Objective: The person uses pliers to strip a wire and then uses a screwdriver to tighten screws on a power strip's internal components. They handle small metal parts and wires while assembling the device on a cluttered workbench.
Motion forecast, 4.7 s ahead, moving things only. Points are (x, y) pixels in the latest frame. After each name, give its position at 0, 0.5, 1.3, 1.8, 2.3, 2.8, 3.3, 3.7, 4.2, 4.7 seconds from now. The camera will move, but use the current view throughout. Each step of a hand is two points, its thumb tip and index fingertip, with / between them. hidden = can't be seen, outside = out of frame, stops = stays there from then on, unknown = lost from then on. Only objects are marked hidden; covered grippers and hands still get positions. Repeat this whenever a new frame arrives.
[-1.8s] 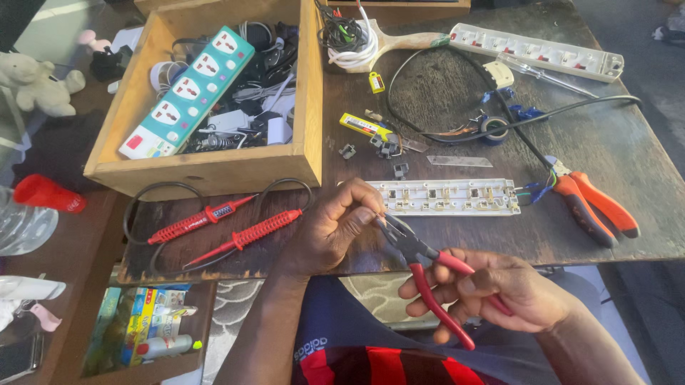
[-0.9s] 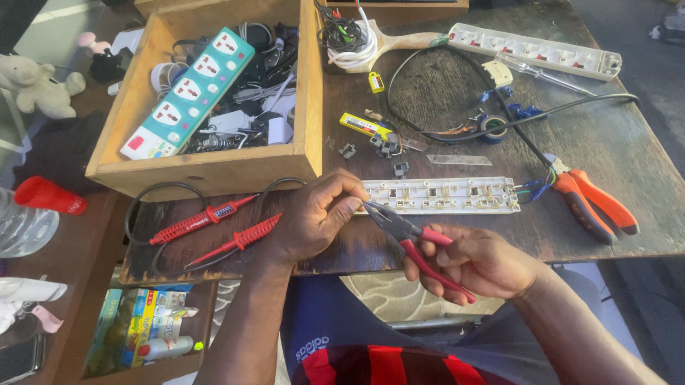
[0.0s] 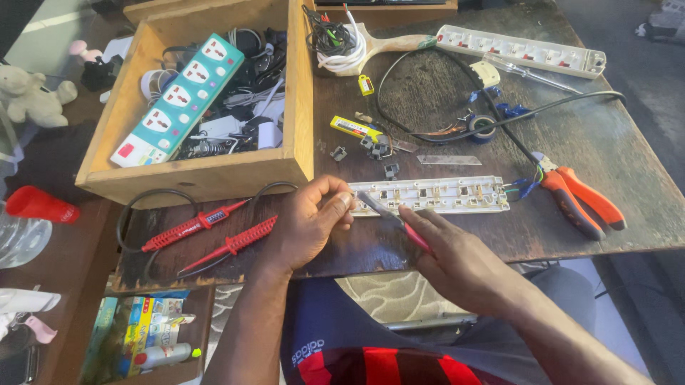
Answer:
red-handled combination pliers: (407, 228) (413, 242) (410, 244) (410, 244) (404, 232) (405, 244) (405, 248) (405, 247) (410, 241) (404, 227)
small brass contact strip: (356, 195) (361, 203) (359, 204) (359, 204) (355, 203) (355, 204) (353, 203) (357, 209) (357, 207) (352, 204)
right hand: (422, 257)/(408, 206) (433, 254)/(396, 249) (424, 263)/(390, 253) (421, 261)/(389, 253) (415, 257)/(410, 246) (415, 278)/(391, 262) (426, 266)/(392, 257) (419, 263)/(385, 258) (420, 260)/(390, 252) (425, 256)/(399, 211)

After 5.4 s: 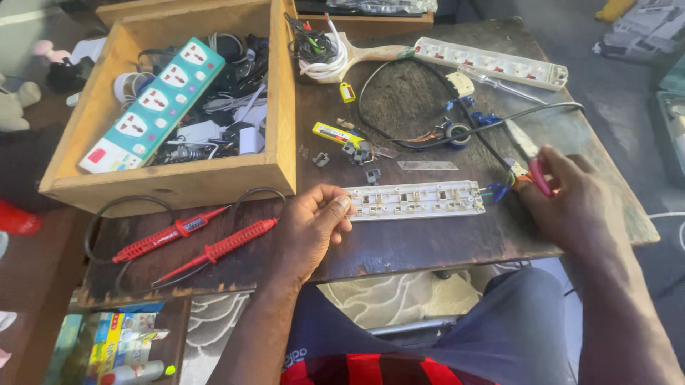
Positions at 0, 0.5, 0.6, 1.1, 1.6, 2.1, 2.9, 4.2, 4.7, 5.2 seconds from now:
red-handled combination pliers: (534, 163) (561, 163) (560, 162) (554, 175) stops
small brass contact strip: (350, 203) (370, 207) (371, 209) (376, 219) (359, 232) (353, 231) (345, 214) (335, 211) stops
left hand: (345, 200)/(350, 203) (366, 208)/(370, 211) (366, 210)/(371, 214) (366, 222)/(370, 224) (352, 234)/(361, 236) (346, 243)/(351, 235) (309, 229)/(310, 221) (326, 231)/(324, 214) stops
right hand: (522, 185)/(540, 151) (552, 181)/(568, 160) (548, 177)/(569, 155) (391, 246)/(388, 214) (368, 236)/(369, 231) (364, 231)/(365, 226) (353, 211)/(355, 206) (344, 207)/(346, 200) stops

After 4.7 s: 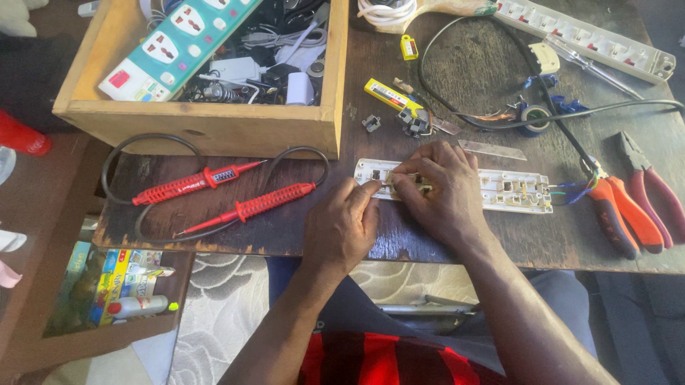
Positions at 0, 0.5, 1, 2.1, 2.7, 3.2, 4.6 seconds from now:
right hand: (399, 180)/(402, 172) (399, 180)/(404, 172) (398, 181)/(402, 171) (399, 179)/(402, 171) (400, 177)/(402, 168) (401, 180)/(401, 170) (404, 159)/(396, 142)

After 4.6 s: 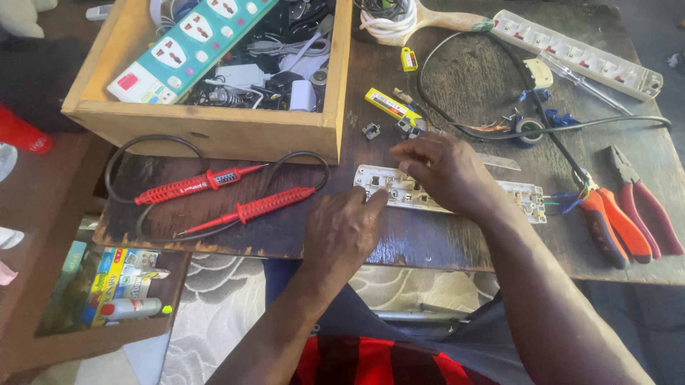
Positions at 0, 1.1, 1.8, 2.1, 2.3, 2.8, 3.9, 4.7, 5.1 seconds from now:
small brass contact strip: (385, 191) (394, 178) (408, 195) (407, 199) (411, 207) (413, 199) (406, 204) (396, 202) (394, 205)
left hand: (372, 210)/(382, 195) (387, 187)/(385, 182) (404, 200)/(404, 202) (406, 204)/(408, 211) (410, 215)/(407, 215) (410, 203)/(413, 201) (396, 203)/(404, 202) (390, 208)/(402, 201) (390, 210)/(399, 205)
right hand: (404, 166)/(397, 150) (420, 169)/(418, 142) (413, 198)/(412, 187) (413, 205)/(409, 196) (416, 212)/(409, 203) (418, 205)/(417, 197) (419, 213)/(422, 202) (415, 212)/(415, 205) (412, 219)/(415, 207)

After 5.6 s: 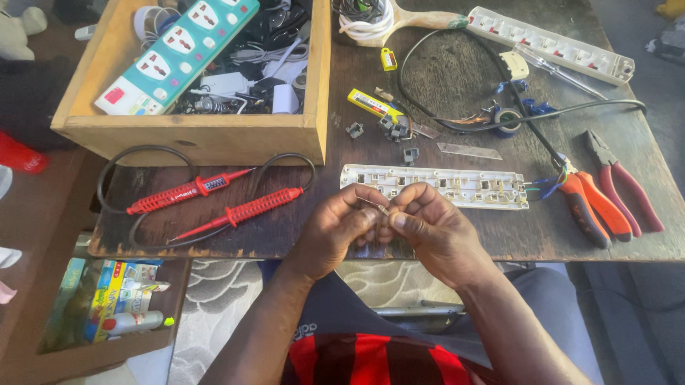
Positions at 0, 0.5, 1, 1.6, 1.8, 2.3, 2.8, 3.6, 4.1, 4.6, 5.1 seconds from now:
small brass contact strip: (379, 206) (381, 215) (376, 214) (382, 202) (380, 199) (383, 193) (370, 191) (378, 173) (372, 167) (371, 166) (368, 161)
left hand: (374, 214)/(385, 207) (374, 218)/(382, 215) (360, 214)/(377, 212) (364, 184)/(379, 190) (369, 186)/(376, 191) (368, 208)/(368, 215) (365, 208)/(370, 215) (368, 189)/(372, 184) (365, 179)/(360, 161) (367, 174)/(364, 165) (362, 170)/(358, 161)
right hand: (400, 216)/(399, 210) (400, 220)/(400, 216) (392, 226)/(397, 223) (393, 219)/(392, 209) (391, 212)/(396, 203) (396, 198)/(395, 186) (382, 203)/(377, 189) (395, 169)/(392, 160) (384, 168)/(382, 156) (382, 167)/(381, 160) (376, 164)/(375, 153)

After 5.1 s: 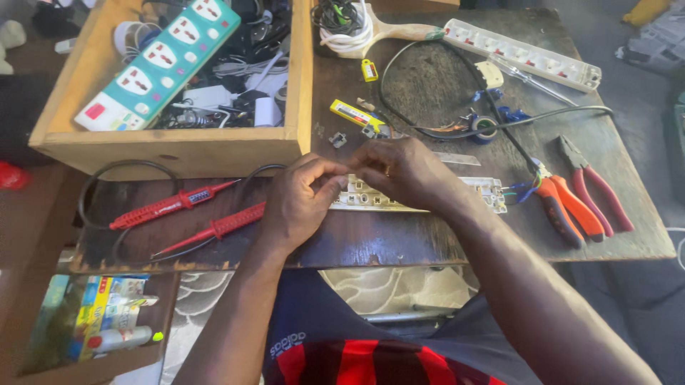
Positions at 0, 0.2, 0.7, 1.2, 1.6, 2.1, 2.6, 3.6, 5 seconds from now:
small brass contact strip: (352, 171) (353, 165) (360, 153) (367, 156) (366, 160) (371, 160) (374, 161) (368, 176) hidden
left hand: (346, 180)/(342, 171) (349, 173)/(346, 165) (342, 165)/(346, 147) (361, 217)/(348, 158) (363, 215)/(348, 152) (362, 218)/(346, 146) (360, 218)/(346, 147) stops
right hand: (360, 174)/(359, 163) (362, 171)/(359, 159) (362, 164)/(369, 158) (369, 164)/(377, 160) (371, 168)/(378, 164) (372, 168)/(380, 167) (373, 165)/(373, 151) (372, 178)/(375, 170) (374, 169)/(377, 163)

